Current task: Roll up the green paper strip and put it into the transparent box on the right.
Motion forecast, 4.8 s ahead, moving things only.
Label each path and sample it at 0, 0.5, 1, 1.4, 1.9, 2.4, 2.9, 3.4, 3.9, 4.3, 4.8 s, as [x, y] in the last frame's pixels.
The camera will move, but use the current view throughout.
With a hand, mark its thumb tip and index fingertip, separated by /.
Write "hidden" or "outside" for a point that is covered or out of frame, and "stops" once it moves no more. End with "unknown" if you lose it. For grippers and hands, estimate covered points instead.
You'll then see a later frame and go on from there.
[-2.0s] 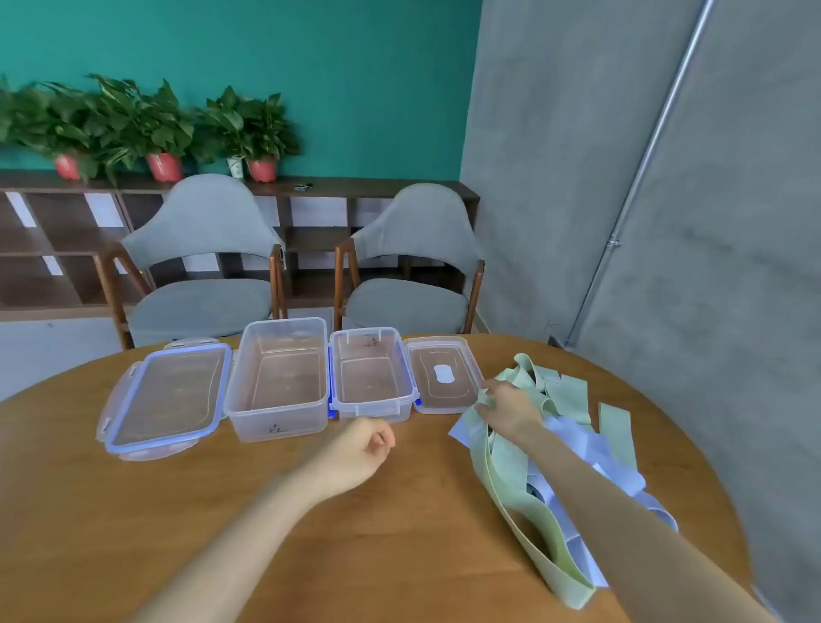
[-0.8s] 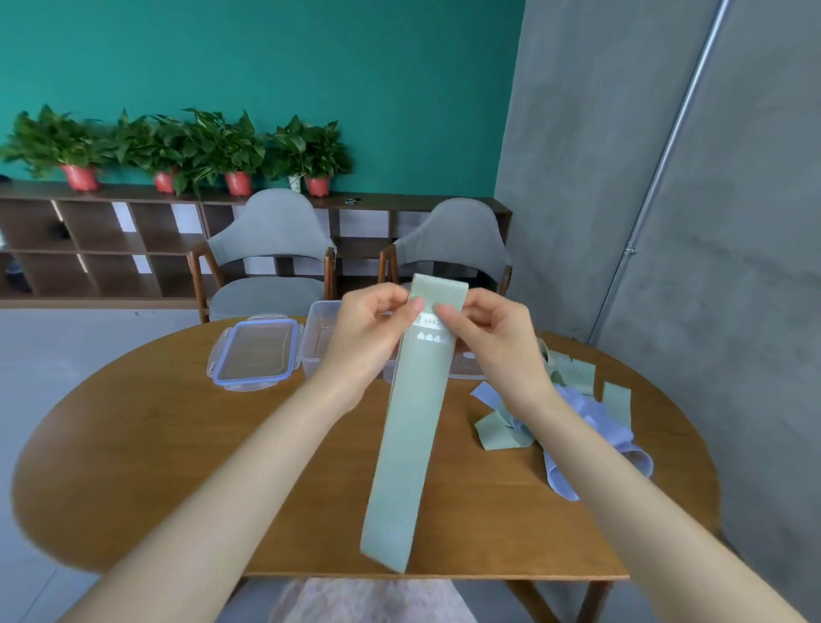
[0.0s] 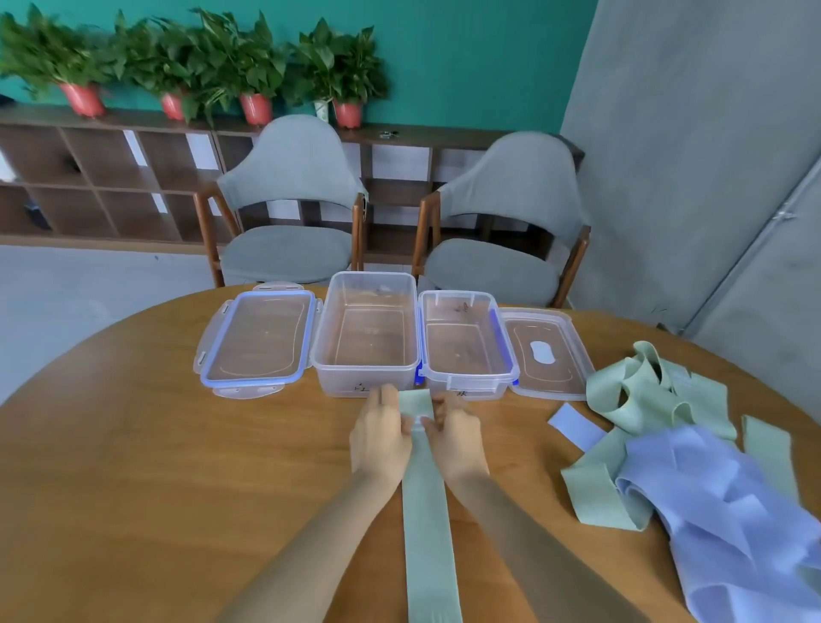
green paper strip: [427, 520] [426, 521] [430, 522] [432, 551] [433, 551] [437, 567] [436, 574] [436, 568] [436, 568] [436, 560] [435, 552]
left hand: [399, 417]/[396, 407] [412, 432]/[413, 405] [415, 433]/[417, 405] [427, 443]/[426, 408] [429, 447]/[426, 413] [437, 569]/[445, 541] outside outside outside outside outside
right hand: [430, 416]/[432, 403] [417, 580]/[408, 535] outside outside outside outside outside outside outside outside outside

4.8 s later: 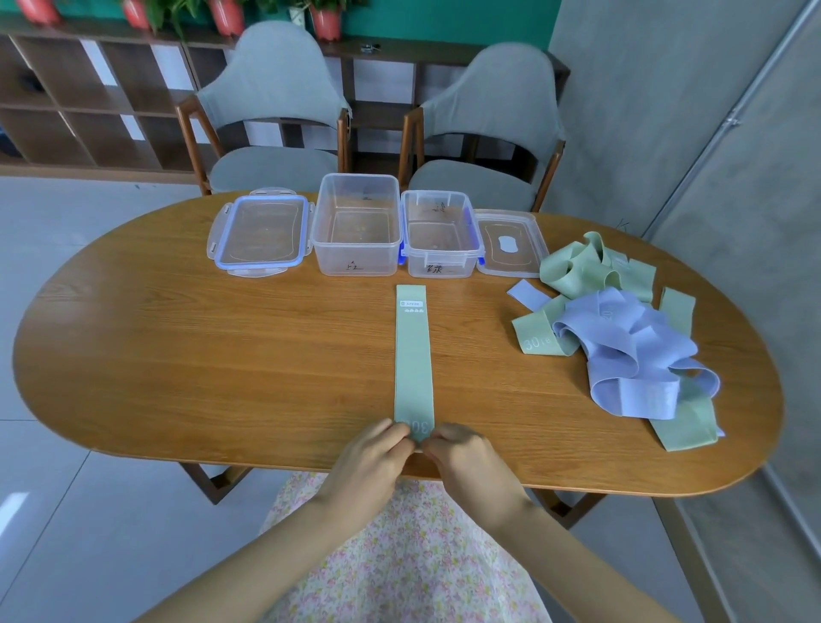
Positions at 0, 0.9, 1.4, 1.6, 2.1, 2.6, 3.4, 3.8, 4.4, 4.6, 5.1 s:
green paper strip: [413, 365] [413, 363] [413, 359] [414, 358] [413, 360] [412, 359] [409, 356] [405, 357] [397, 355] [395, 355] [414, 367]
left hand: [382, 471]/[410, 459] [399, 428]/[409, 432] [402, 432]/[407, 436] [403, 430]/[402, 431] [400, 442]/[406, 437] [394, 434]/[405, 430] [394, 428]/[402, 420] [390, 416]/[397, 418] [391, 410]/[396, 408] [391, 416]/[399, 414] [382, 427]/[389, 415]
right hand: [447, 471]/[427, 465] [431, 437]/[425, 442] [427, 454]/[425, 449] [428, 429]/[430, 430] [428, 437]/[426, 441] [431, 436]/[426, 431] [431, 425]/[429, 439] [427, 416]/[429, 432] [424, 404]/[424, 413] [427, 409]/[429, 432] [416, 429]/[418, 433]

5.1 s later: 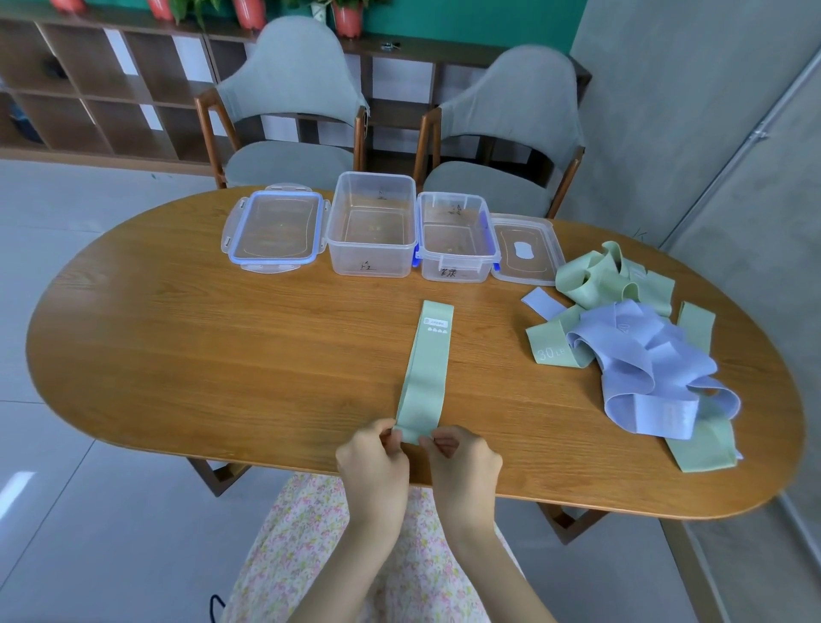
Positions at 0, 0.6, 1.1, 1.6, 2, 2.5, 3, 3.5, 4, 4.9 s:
green paper strip: [426, 372] [413, 373] [409, 373] [409, 368] [409, 367] [410, 368] [409, 365] [408, 361] [402, 361] [407, 366]
left hand: [390, 432]/[399, 420] [393, 438]/[402, 427] [392, 428]/[397, 432] [394, 422]/[396, 430] [397, 419]/[397, 413] [392, 418]/[400, 408] [391, 410]/[398, 403] [392, 406]/[399, 402] [393, 393]/[400, 411] [387, 399]/[389, 387]
right hand: [425, 435]/[427, 439] [428, 434]/[426, 428] [433, 437]/[435, 456] [434, 425]/[433, 449] [428, 413]/[426, 414] [426, 423]/[421, 419] [428, 414]/[424, 415] [431, 410]/[431, 432] [426, 399]/[426, 424] [422, 409]/[413, 418]

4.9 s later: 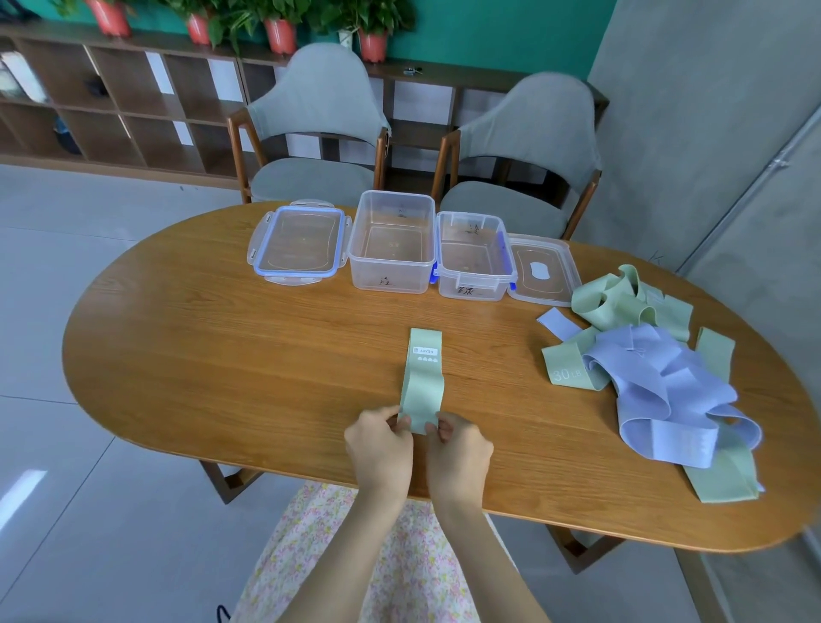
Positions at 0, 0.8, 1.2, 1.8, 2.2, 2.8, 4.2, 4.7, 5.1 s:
left hand: [402, 413]/[405, 402] [407, 410]/[406, 404] [407, 406]/[401, 439] [402, 416]/[411, 434] [407, 408]/[405, 416] [411, 407]/[413, 421] [418, 387]/[419, 403] [412, 382]/[416, 390] [415, 376]/[407, 410]
right hand: [437, 425]/[427, 433] [437, 419]/[434, 418] [434, 407]/[430, 436] [438, 423]/[441, 452] [435, 418]/[431, 435] [441, 407]/[434, 423] [443, 396]/[434, 408] [440, 391]/[431, 401] [441, 386]/[436, 408]

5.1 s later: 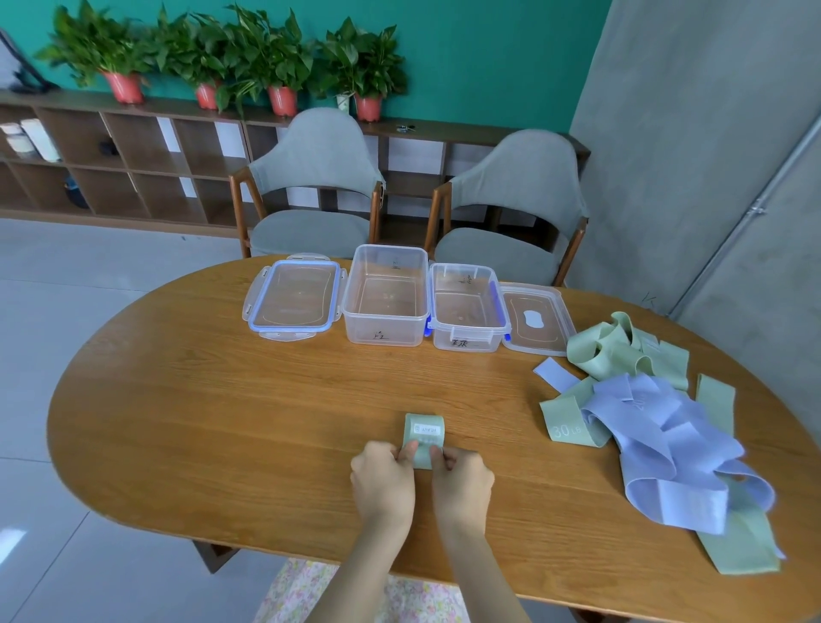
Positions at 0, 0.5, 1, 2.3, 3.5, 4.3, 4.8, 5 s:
green paper strip: [423, 439] [421, 435] [424, 439] [419, 432] [428, 420] [433, 392] [427, 399] [440, 396]
left hand: [409, 438]/[401, 477] [414, 434]/[414, 466] [409, 440]/[416, 446] [415, 426]/[405, 419] [443, 406]/[431, 425] [432, 381]/[446, 394] [437, 386]/[442, 401] [435, 390]/[453, 398]
right hand: [437, 447]/[432, 472] [437, 446]/[431, 443] [438, 449]/[429, 458] [436, 428]/[432, 423] [446, 396]/[436, 407] [432, 384]/[436, 394] [439, 383]/[435, 409] [449, 380]/[442, 402]

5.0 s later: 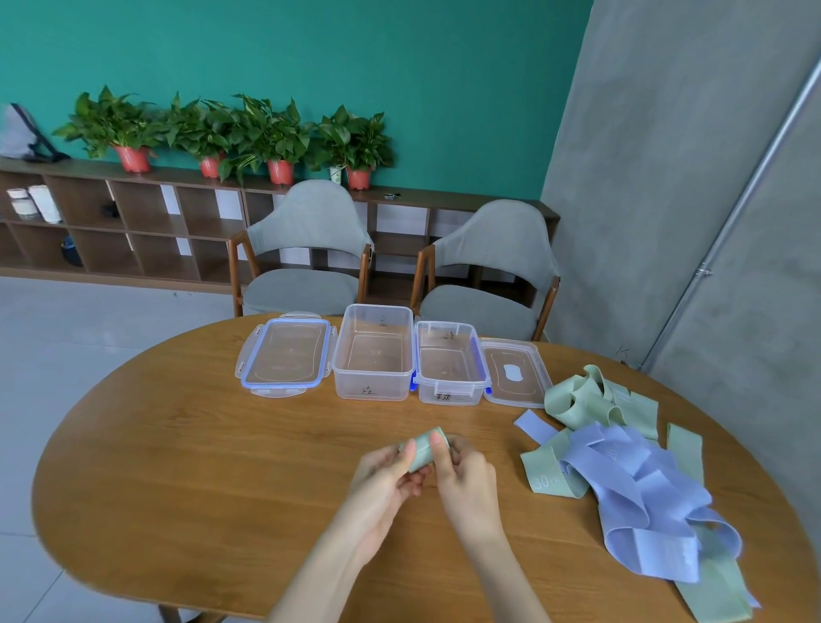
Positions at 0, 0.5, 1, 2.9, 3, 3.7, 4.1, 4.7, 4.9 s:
green paper strip: [423, 448] [442, 385] [437, 370] hidden hidden hidden hidden [432, 382] [432, 382]
left hand: [419, 443]/[435, 450] [431, 393]/[434, 393] [424, 379]/[428, 386] unknown
right hand: [431, 433]/[426, 454] [449, 377]/[449, 379] [435, 367]/[443, 372] unknown

